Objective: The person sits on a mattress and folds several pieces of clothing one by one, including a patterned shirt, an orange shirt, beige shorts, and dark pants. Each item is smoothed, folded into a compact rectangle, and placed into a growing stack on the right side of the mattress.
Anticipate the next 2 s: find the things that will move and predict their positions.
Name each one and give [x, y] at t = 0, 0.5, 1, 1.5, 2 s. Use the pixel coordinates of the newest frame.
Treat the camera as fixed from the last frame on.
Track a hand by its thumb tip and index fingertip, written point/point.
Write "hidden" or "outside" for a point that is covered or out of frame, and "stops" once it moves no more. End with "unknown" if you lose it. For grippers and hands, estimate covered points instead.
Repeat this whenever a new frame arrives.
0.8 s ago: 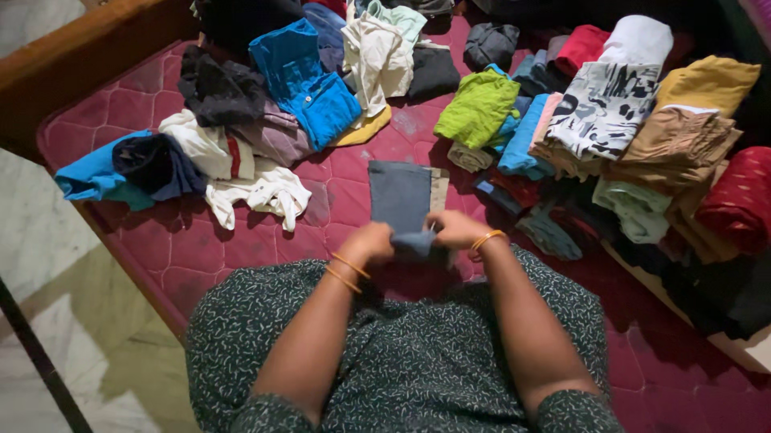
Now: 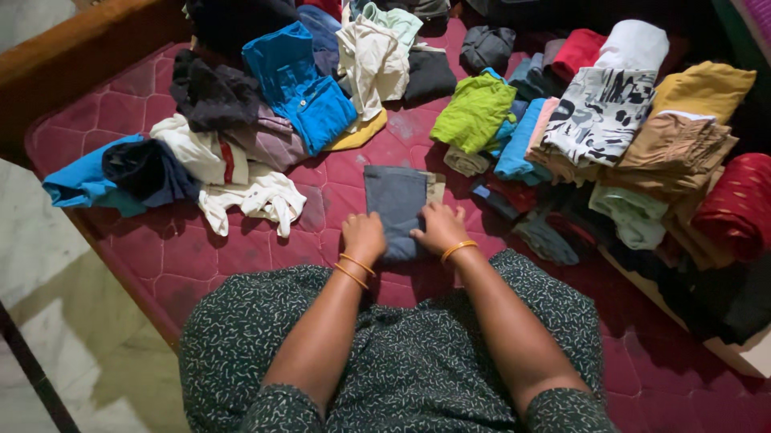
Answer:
dark gray pants: [400, 213] [397, 210] [401, 217] [403, 220] [400, 232]
left hand: [377, 229]/[373, 221] [384, 236]/[385, 222] [380, 242]/[385, 233] [386, 212]/[369, 206] [385, 214]/[367, 225]
right hand: [412, 232]/[421, 216] [414, 236]/[417, 225] [418, 242]/[418, 233] [421, 208]/[431, 201] [400, 225]/[418, 215]

